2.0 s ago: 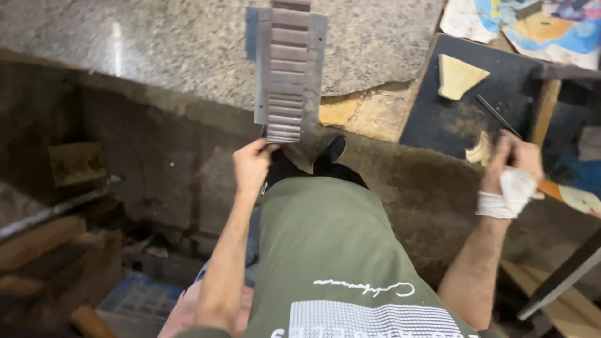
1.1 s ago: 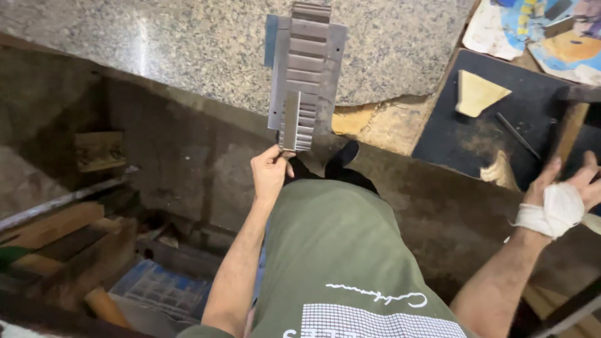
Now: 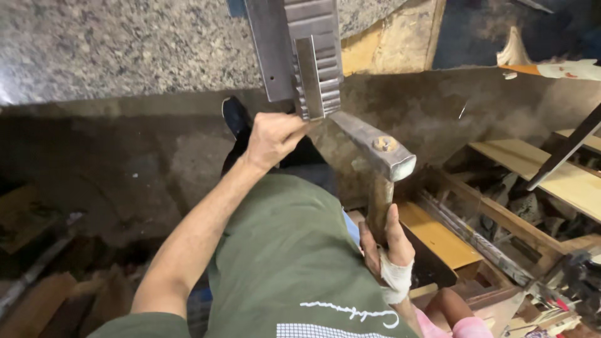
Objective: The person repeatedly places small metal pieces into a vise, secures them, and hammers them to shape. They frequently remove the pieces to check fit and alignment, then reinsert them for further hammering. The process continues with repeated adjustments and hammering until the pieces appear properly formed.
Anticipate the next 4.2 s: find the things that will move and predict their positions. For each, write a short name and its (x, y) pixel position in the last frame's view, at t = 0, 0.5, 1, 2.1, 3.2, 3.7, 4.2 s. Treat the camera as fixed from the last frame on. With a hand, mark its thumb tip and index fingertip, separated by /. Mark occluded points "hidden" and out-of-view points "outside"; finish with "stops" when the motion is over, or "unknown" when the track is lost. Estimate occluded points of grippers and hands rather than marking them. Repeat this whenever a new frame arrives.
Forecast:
wooden-handled hammer: (380, 174) (379, 177) (366, 173) (399, 193) (389, 194) (371, 189) (358, 180)
bent metal strip: (309, 79) (315, 77) (315, 77) (315, 75) (319, 75) (322, 72) (317, 72)
right hand: (364, 227)/(395, 203) (354, 226)/(386, 207) (346, 231)/(374, 212) (353, 231)/(388, 219) (346, 234)/(380, 227) (337, 228)/(353, 215) (338, 232)/(364, 215)

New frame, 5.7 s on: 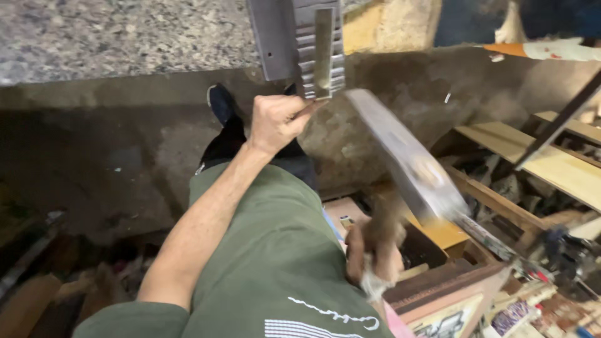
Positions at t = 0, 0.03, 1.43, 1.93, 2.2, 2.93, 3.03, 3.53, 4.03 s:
wooden-handled hammer: (404, 188) (423, 203) (361, 146) (400, 170) (381, 157) (480, 95) (500, 60) outside outside
bent metal strip: (323, 56) (327, 56) (326, 43) (323, 47) (324, 47) (346, 15) outside outside outside
left hand: (317, 105)/(305, 109) (317, 106)/(304, 109) (319, 101)/(318, 92) (322, 97)/(319, 85) (322, 96)/(320, 85) (334, 87)/(338, 77) (338, 53)/(336, 34) outside outside
right hand: (354, 221)/(380, 204) (355, 224)/(383, 207) (340, 216)/(370, 197) (345, 212)/(384, 193) (345, 207)/(376, 190) (459, 132)/(497, 106) (484, 107)/(523, 77) outside outside

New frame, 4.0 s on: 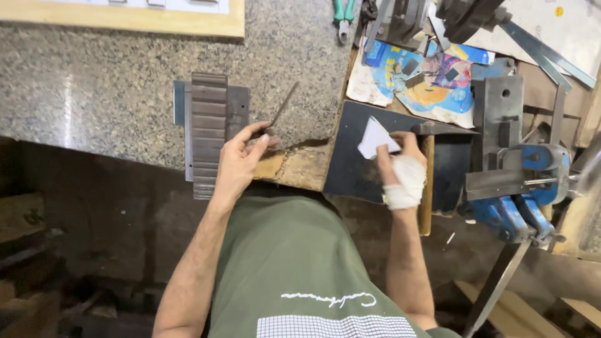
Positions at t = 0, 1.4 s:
bent metal strip: (282, 108) (296, 138)
trapezoid template: (377, 139) (263, 174)
left hand: (268, 138)/(270, 124) (244, 171)/(253, 148)
right hand: (379, 146)/(389, 140) (266, 191)/(300, 164)

